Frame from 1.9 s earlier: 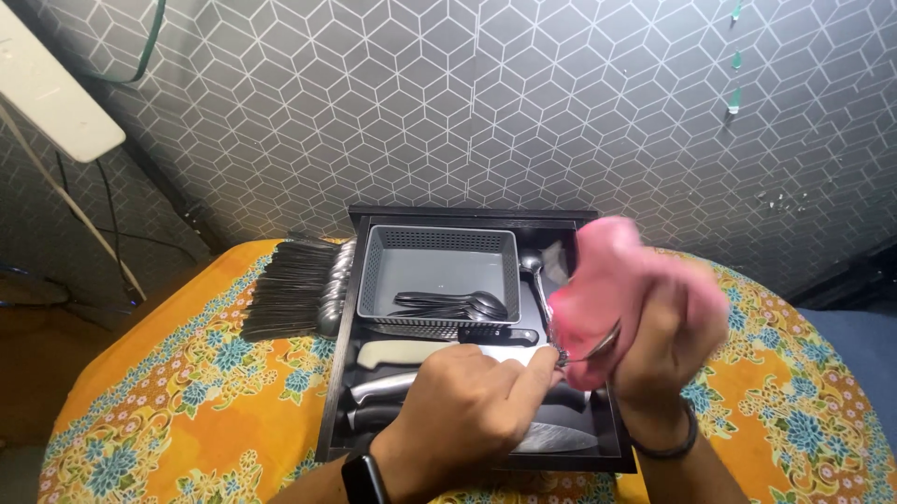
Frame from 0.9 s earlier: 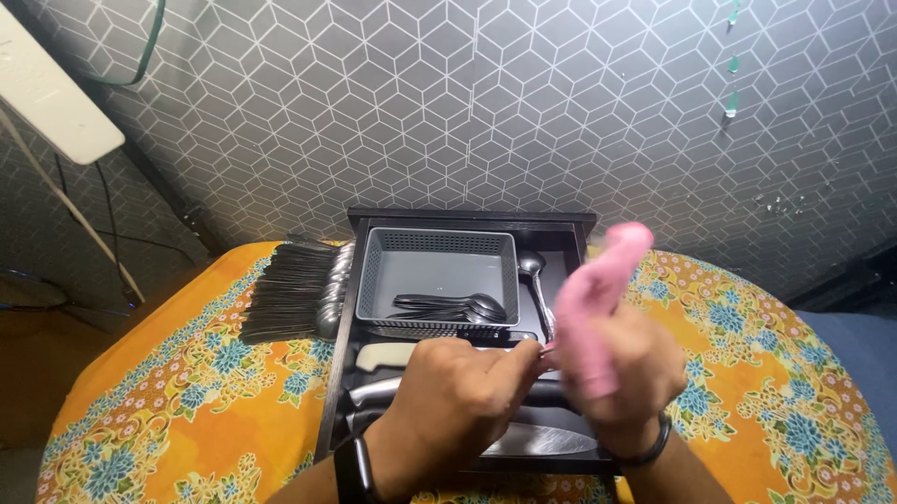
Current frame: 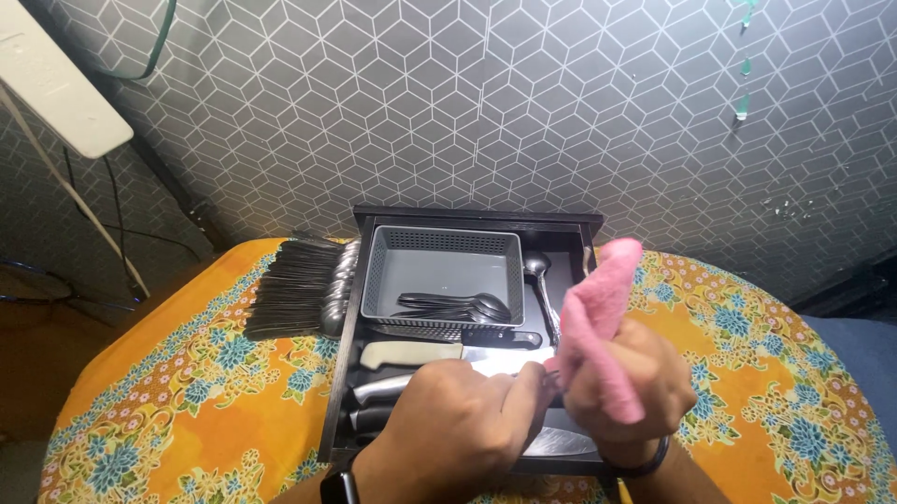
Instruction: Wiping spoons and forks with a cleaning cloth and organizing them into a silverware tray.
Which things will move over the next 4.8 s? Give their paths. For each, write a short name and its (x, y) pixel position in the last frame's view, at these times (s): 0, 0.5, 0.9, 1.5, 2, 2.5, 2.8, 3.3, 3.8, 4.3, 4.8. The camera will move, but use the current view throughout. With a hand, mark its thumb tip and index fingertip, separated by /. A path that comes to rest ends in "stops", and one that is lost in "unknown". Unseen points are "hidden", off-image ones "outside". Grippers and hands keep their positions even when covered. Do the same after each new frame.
pink cleaning cloth: (597, 322) (619, 306) (617, 320) (621, 323) (620, 324) (623, 303) (602, 324) (608, 302) (607, 319) (606, 324) (601, 310)
metal spoon: (552, 374) (567, 369) (560, 364) (564, 368) (562, 372) (574, 368) (572, 366) (568, 363) stops
left hand: (543, 394)/(519, 395) (543, 393)/(545, 361) (541, 396)/(549, 359) (545, 395)/(553, 368) (534, 397)/(551, 359) (542, 396)/(550, 359) (533, 385)/(539, 366) (540, 394)/(548, 358) (542, 391)/(545, 361) stops
right hand: (577, 324)/(578, 312) (625, 316)/(607, 302) (610, 321)/(620, 298) (607, 322)/(604, 282) (575, 323)/(597, 318) (581, 321)/(589, 320) (574, 314)/(567, 322) (630, 310)/(608, 287) (585, 316)/(583, 309) (588, 359)/(573, 315) (600, 318)/(596, 302)

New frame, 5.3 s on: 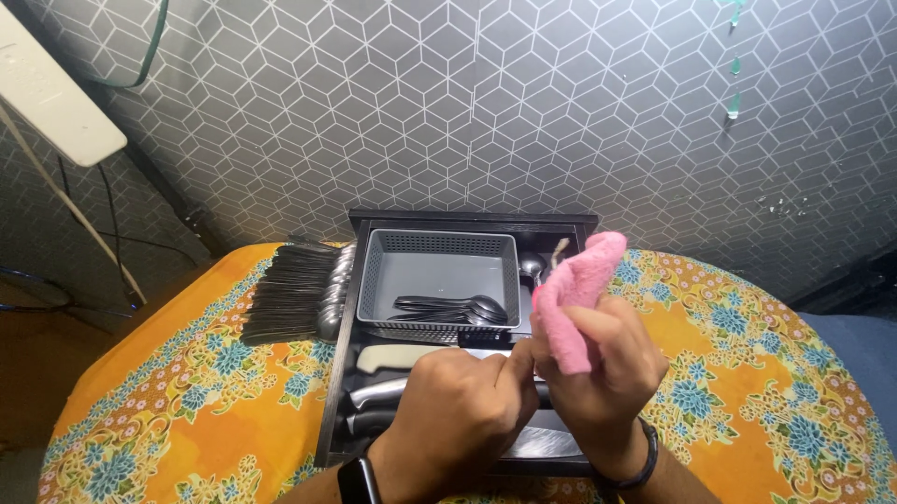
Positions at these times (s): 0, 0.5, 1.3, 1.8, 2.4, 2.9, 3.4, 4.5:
pink cleaning cloth: (572, 294) (563, 285) (542, 259) (548, 260) (568, 251) (565, 258) (581, 246) (612, 254)
left hand: (528, 366)/(519, 367) (513, 355)/(519, 321) (513, 340)/(520, 295) (519, 334)/(524, 296) (511, 326)/(521, 290) (525, 349)/(531, 317) (515, 353)/(522, 316) (523, 360)/(534, 320)
right hand: (534, 314)/(564, 312) (538, 302)/(553, 297) (544, 292)/(547, 278) (547, 294)/(547, 273) (557, 303)/(555, 296) (562, 306)/(551, 287) (556, 279)/(596, 272) (581, 275)/(601, 275)

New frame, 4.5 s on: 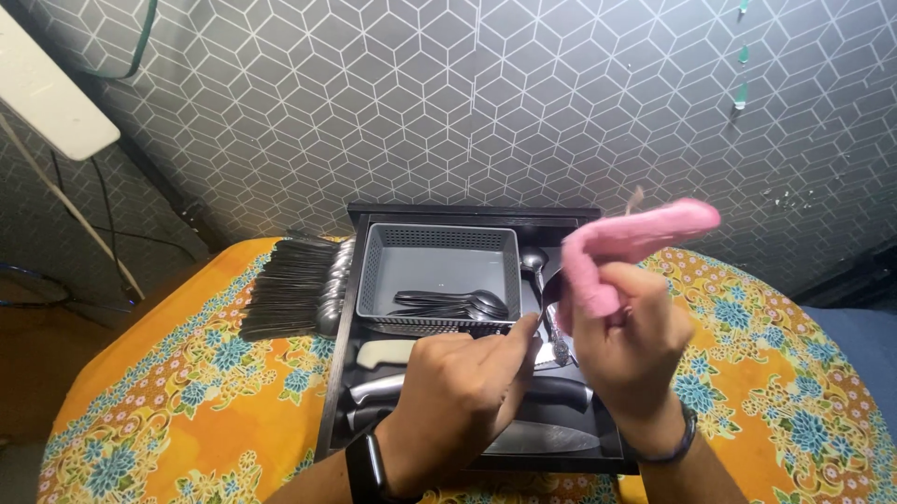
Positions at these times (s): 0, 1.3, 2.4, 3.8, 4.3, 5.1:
pink cleaning cloth: (614, 249) (608, 253) (575, 257) (572, 254) (557, 264) (564, 262)
left hand: (523, 357)/(534, 317) (528, 355)/(533, 328) (530, 363)/(537, 319) (540, 354)/(560, 311) (539, 358)/(561, 288) (534, 353)/(550, 301)
right hand: (582, 270)/(603, 271) (566, 287)/(601, 287) (573, 293)/(588, 285) (587, 272)/(596, 267) (584, 274)/(564, 261) (584, 264)/(564, 250)

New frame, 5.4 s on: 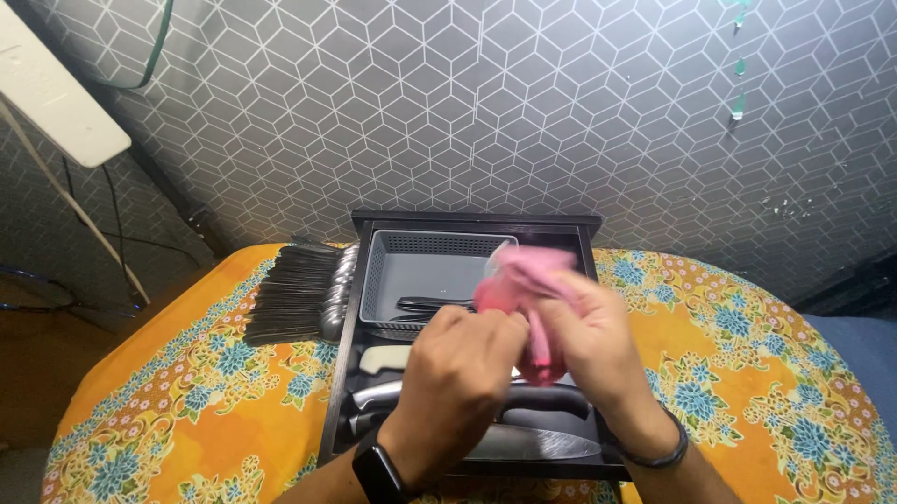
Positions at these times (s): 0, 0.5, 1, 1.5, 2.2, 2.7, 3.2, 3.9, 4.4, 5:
pink cleaning cloth: (527, 291) (539, 309) (535, 276) (494, 315) (493, 359) (469, 385) (481, 374) (469, 368) (468, 366) (467, 390)
metal spoon: (544, 308) (536, 302) (521, 283) (496, 354) (484, 309) (435, 298) (444, 298) (448, 297) (453, 297) (444, 308)
left hand: (512, 335)/(513, 322) (532, 355)/(537, 338) (576, 406)/(555, 351) (463, 264)/(502, 249) (457, 269)/(513, 263) (385, 249)/(437, 241) (392, 245)/(444, 238) (414, 252)/(453, 260) (424, 253)/(460, 260) (414, 254)/(448, 258)
right hand: (541, 302)/(520, 274) (544, 304)/(517, 284) (537, 305)/(518, 289) (497, 344)/(478, 334) (513, 374)/(481, 370) (502, 407)/(469, 402) (514, 389)/(477, 391) (487, 377)/(463, 382) (484, 380)/(457, 379) (468, 392)/(453, 396)

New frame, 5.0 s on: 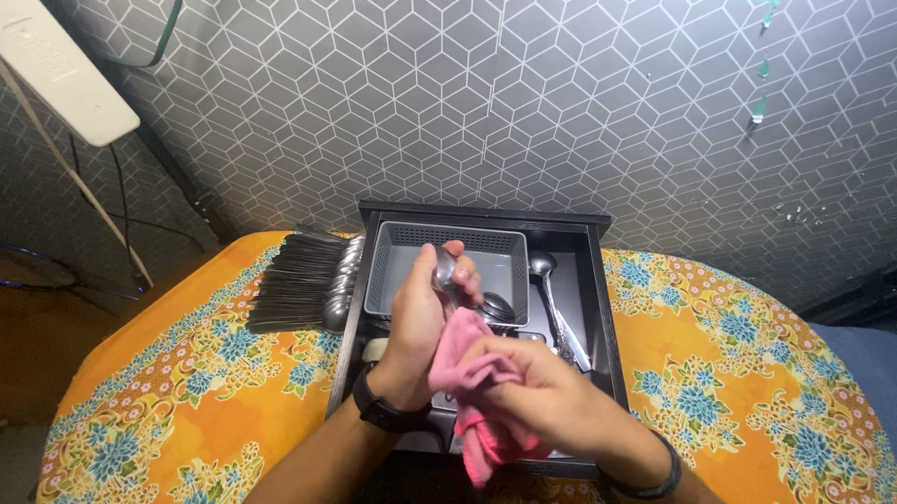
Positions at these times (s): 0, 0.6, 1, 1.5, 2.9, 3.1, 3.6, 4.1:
pink cleaning cloth: (476, 385) (501, 375) (498, 378) (548, 406) (597, 257) (592, 254) (554, 252) (559, 178)
metal spoon: (455, 301) (511, 367) (508, 370) (403, 280) (482, 293) hidden hidden hidden
left hand: (427, 245)/(461, 251) (484, 270)/(513, 284) (472, 263)/(500, 282) (381, 201)/(421, 207) (516, 297)/(517, 295) (516, 314)/(512, 312) (342, 273)/(349, 264) (347, 324)/(339, 291)
right hand: (478, 387)/(462, 390) (515, 334)/(481, 343) (513, 328)/(481, 344) (567, 409)/(535, 433) (600, 235)/(590, 224) (586, 238)/(581, 238) (549, 266)/(544, 256) (538, 184)/(546, 190)

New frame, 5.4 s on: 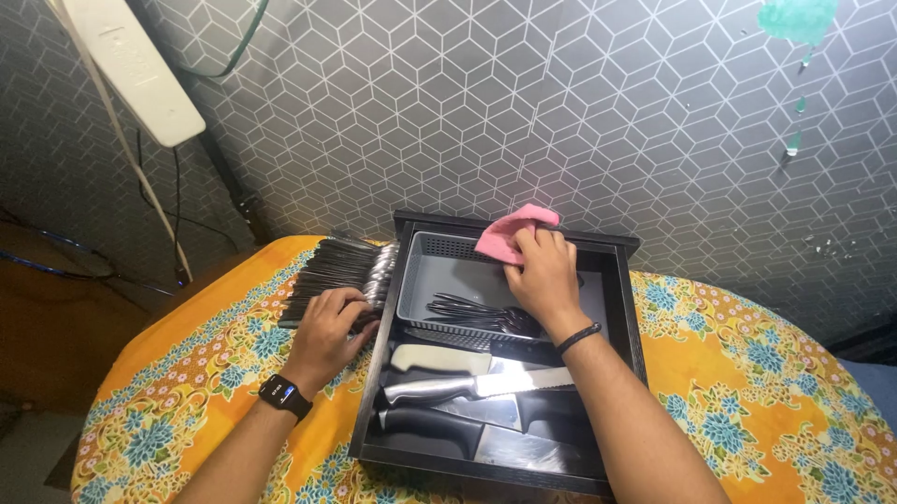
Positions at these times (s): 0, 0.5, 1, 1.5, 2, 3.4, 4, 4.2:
metal spoon: (297, 323) (300, 333) (293, 346) (315, 333) (310, 333) hidden (282, 328) (288, 323)
left hand: (374, 328)/(367, 309) (362, 310)/(351, 316) (361, 310)/(347, 282) (357, 315)/(352, 310) (363, 319)/(353, 323) (357, 306)/(342, 308) (360, 312)/(344, 332) (369, 326)/(356, 320)

